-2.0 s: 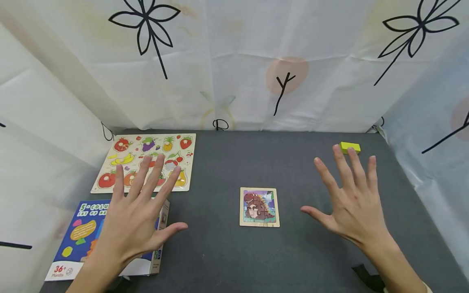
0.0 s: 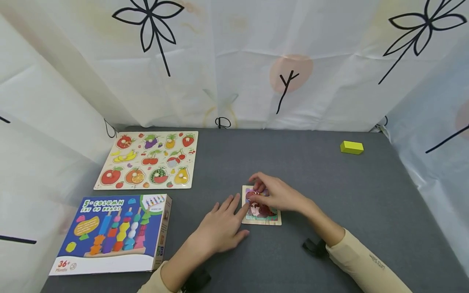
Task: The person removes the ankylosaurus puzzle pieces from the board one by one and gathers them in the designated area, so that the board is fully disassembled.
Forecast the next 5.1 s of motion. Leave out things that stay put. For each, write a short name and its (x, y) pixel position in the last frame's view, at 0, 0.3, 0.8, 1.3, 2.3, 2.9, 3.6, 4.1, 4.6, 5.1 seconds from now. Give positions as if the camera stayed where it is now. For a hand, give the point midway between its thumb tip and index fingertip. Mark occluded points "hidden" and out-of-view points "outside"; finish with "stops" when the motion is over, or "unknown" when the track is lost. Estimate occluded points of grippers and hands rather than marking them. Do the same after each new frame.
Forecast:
purple and red corner puzzle piece: (250, 194) (250, 194) (250, 192) (250, 192) (250, 193) (254, 194) (287, 185) (298, 183) stops
right hand: (248, 191) (248, 193) (249, 195) (249, 195) (249, 193) (254, 193) (287, 183) (298, 181) (299, 180) (292, 184)

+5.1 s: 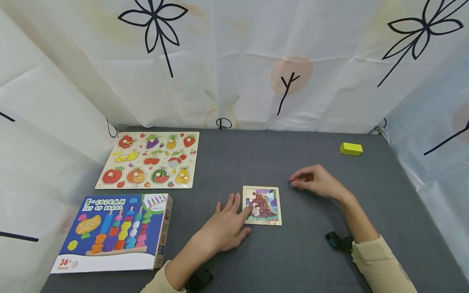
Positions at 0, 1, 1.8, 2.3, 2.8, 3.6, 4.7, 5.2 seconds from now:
brown and purple edge puzzle piece: (261, 195) (260, 194) (260, 192) (259, 191) (260, 191) (285, 186) (313, 184) (313, 184)
right hand: (292, 184) (260, 196) (254, 196) (255, 196) (255, 193) (284, 184) (312, 181) (311, 180)

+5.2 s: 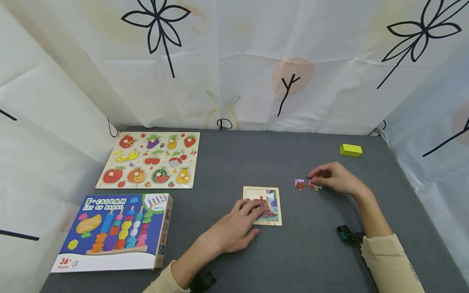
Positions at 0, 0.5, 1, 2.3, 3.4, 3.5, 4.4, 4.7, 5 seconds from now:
white, purple and green corner puzzle piece: (271, 195) (271, 195) (271, 195) (271, 195) (271, 195) (272, 194) (277, 194) (290, 190) (308, 189)
right hand: (311, 181) (303, 182) (284, 193) (269, 200) (269, 197) (269, 196) (276, 193) (289, 190) (306, 188)

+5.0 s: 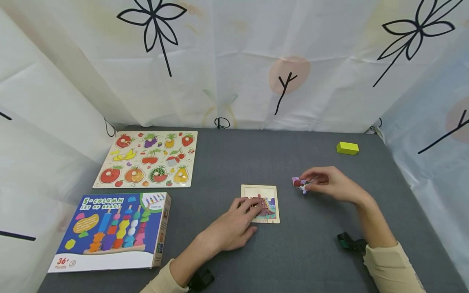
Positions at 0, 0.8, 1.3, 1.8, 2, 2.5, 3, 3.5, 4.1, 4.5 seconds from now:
white, purple and green corner puzzle piece: (305, 186) (327, 185) (326, 185) (324, 186) hidden hidden hidden (325, 186) stops
left hand: (260, 219) (260, 219) (260, 219) (259, 219) (259, 219) (259, 220) (261, 226) (263, 234) stops
right hand: (304, 186) (327, 185) (325, 184) (321, 182) (317, 182) (305, 184) (286, 187) (261, 194) (247, 200) (247, 201)

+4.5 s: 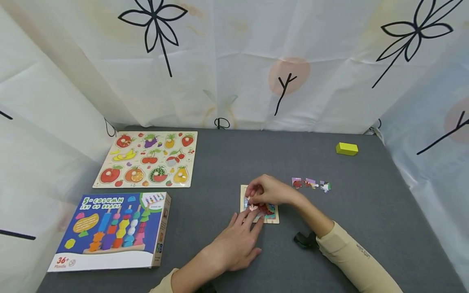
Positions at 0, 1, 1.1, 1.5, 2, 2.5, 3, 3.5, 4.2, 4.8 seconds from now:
blue edge puzzle piece with dinosaur face: (251, 202) (259, 201) (263, 200) (283, 193) (299, 195) (299, 196) (299, 197) (299, 197) hidden hidden
right hand: (247, 201) (259, 198) (263, 196) (284, 190) (300, 192) (300, 194) (301, 194) (298, 193) (277, 194) (261, 200)

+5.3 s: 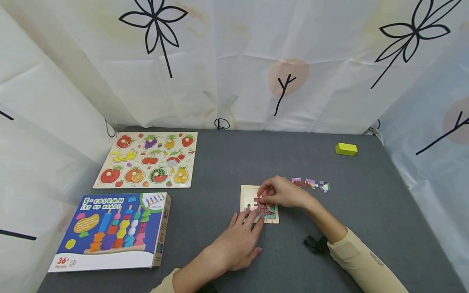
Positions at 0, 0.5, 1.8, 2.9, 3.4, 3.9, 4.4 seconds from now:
brown dinosaur body puzzle piece: (260, 202) (260, 201) (302, 196) (314, 198) (313, 198) (312, 200) hidden
right hand: (259, 200) (258, 199) (302, 194) (314, 194) (314, 193) (306, 192) (290, 194)

